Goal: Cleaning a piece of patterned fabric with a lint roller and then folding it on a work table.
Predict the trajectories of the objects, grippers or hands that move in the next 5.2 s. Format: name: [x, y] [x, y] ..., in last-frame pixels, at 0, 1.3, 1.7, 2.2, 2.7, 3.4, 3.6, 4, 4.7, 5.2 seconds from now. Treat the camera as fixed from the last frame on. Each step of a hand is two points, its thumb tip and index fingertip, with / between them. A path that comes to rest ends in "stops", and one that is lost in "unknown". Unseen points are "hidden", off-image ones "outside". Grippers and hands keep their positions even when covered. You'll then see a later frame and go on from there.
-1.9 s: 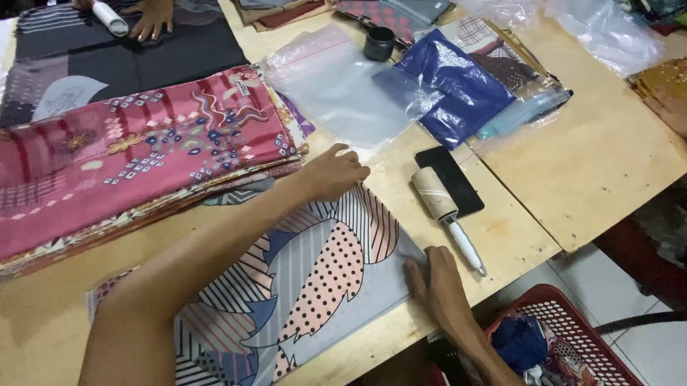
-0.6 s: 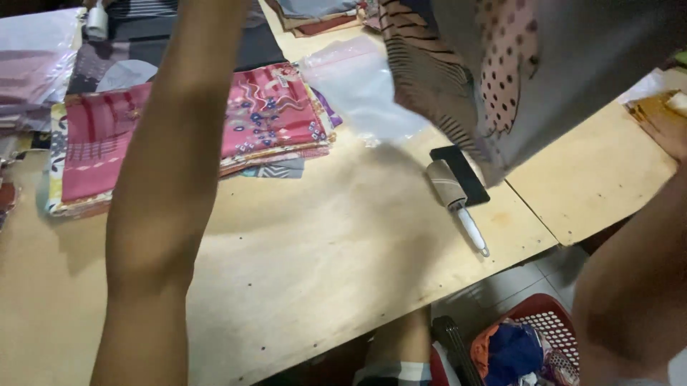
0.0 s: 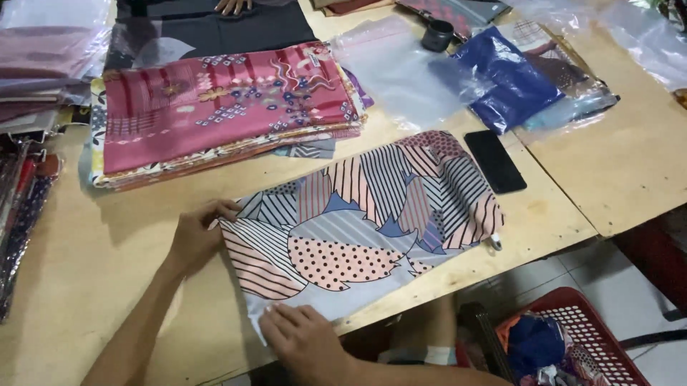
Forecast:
grey and pink leaf-patterned fabric: [354, 225] [317, 241] [310, 242] stops
lint roller with white handle: [495, 240] [495, 240] [470, 189] [459, 193] [335, 307] [413, 253] [449, 240] [466, 234] [335, 330] [348, 329]
left hand: [220, 236]/[233, 225] [168, 217]/[181, 210] [313, 312]/[317, 262] [312, 320]/[312, 263] [301, 312]/[280, 245] [304, 317]/[275, 240] [305, 317]/[277, 241] [303, 320]/[279, 246] [304, 320]/[273, 242] [301, 330]/[271, 244]
right hand: [269, 335]/[262, 318] [319, 281]/[311, 269] [475, 221]/[493, 206] [456, 205]/[461, 214] [336, 328]/[355, 323] [413, 271]/[423, 278] [442, 252]/[456, 265] [461, 248]/[474, 261] [334, 347]/[355, 346] unknown

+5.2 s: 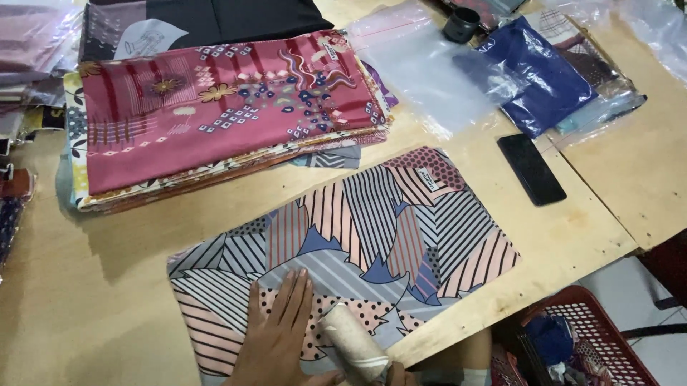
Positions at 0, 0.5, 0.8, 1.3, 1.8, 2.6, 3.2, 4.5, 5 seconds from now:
lint roller with white handle: [380, 352] [391, 346] [436, 305] [512, 267] [494, 266] [335, 311] [355, 296] [492, 221] [330, 280]
left hand: [348, 375]/[312, 281] [352, 375]/[315, 277] [355, 376]/[317, 277] [355, 378]/[318, 281] [347, 350]/[315, 277] [322, 322]/[287, 251] [326, 318]/[287, 248] [324, 320]/[290, 256] [305, 291]/[264, 234]

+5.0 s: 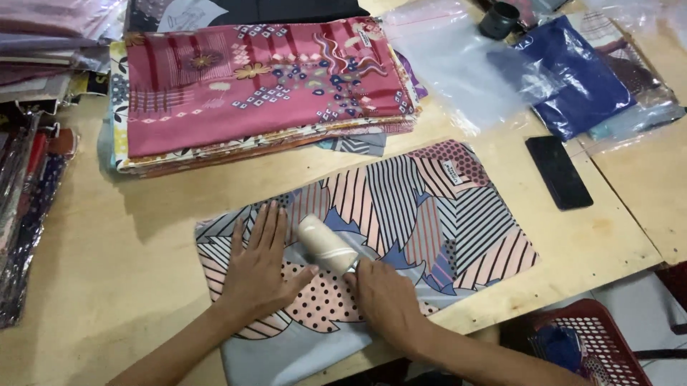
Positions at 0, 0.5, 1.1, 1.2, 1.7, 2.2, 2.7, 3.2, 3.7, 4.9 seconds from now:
lint roller with white handle: [342, 261] [392, 208] [479, 160] [479, 160] [377, 227] [402, 204] [447, 173] [468, 159] [366, 244] [462, 182]
right hand: [346, 274]/[362, 278] [396, 221]/[407, 231] [478, 170]/[490, 182] [478, 168]/[489, 183] [383, 236]/[394, 254] [406, 218]/[419, 220] [449, 181]/[461, 197] [468, 166]/[474, 182] [374, 260]/[387, 266] [462, 192]/[472, 209]

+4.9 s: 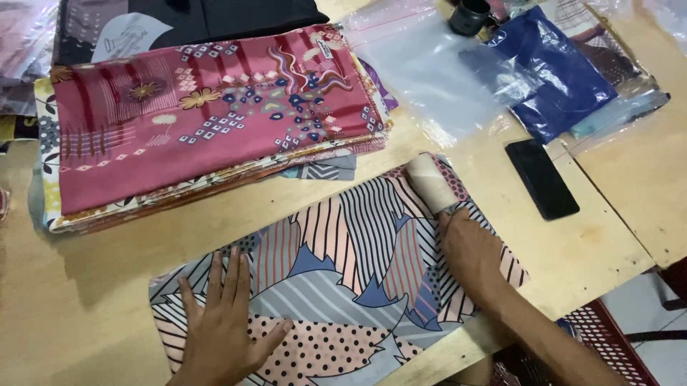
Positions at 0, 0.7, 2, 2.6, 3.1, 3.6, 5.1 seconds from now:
lint roller with white handle: [442, 203] [433, 221] [456, 205] [419, 238] [359, 316] [369, 312] [475, 237]
left hand: [291, 321]/[244, 254] [288, 323]/[254, 263] [306, 353]/[287, 277] [304, 355]/[287, 282] [313, 362]/[298, 293] [318, 374]/[304, 291] [316, 377]/[304, 298]
right hand: [442, 215]/[455, 231] [437, 236]/[447, 253] [454, 216]/[469, 233] [424, 257]/[432, 257] [362, 334]/[382, 338] [373, 338]/[390, 323] [472, 254]/[482, 264]

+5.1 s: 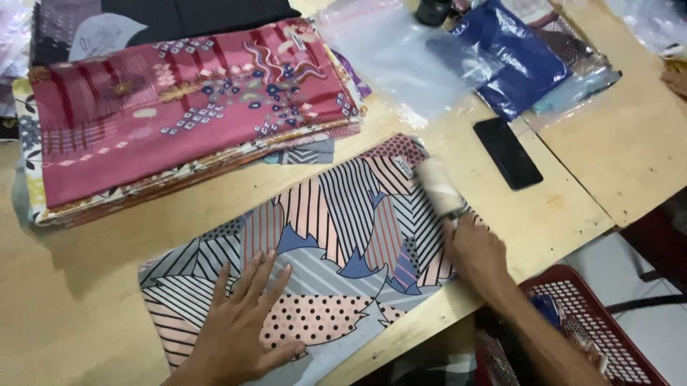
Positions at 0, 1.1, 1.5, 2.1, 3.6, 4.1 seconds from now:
lint roller with white handle: [450, 206] [376, 288] [432, 231] [463, 211] [447, 268] [491, 242]
left hand: [307, 342]/[290, 266] [312, 352]/[308, 282] [308, 341]/[309, 283] [317, 376]/[309, 286] stops
right hand: [447, 220]/[458, 230] [383, 306]/[396, 304] [429, 248]/[447, 257] [459, 224]/[472, 239] [444, 281]/[461, 295] [486, 256]/[502, 275]

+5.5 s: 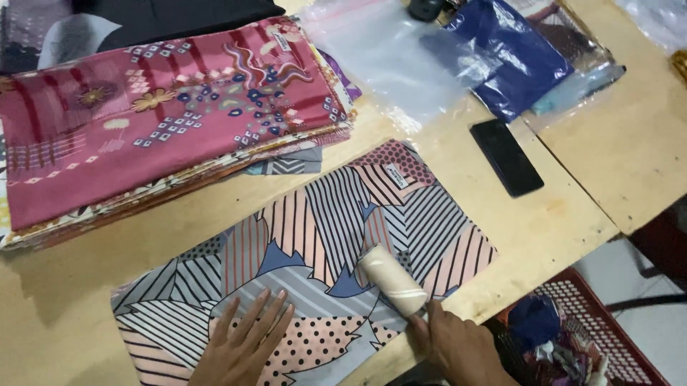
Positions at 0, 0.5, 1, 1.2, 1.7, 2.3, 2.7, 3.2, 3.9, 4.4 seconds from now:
lint roller with white handle: [409, 300] [480, 244] [410, 310] [391, 342] [421, 306] [485, 250] [396, 335] [369, 371] [451, 297] [502, 268]
left hand: [300, 381]/[294, 308] [299, 382]/[293, 314] outside/[294, 314] outside/[293, 314] [290, 373]/[294, 312] outside/[292, 317] outside/[292, 318] outside/[293, 315] stops
right hand: [413, 320]/[431, 318] [479, 262]/[496, 272] [419, 337]/[435, 336] [398, 364]/[417, 365] [423, 324]/[445, 336] [482, 267]/[502, 280] [401, 363]/[420, 356] outside [449, 314]/[470, 327] [498, 285]/[518, 300]

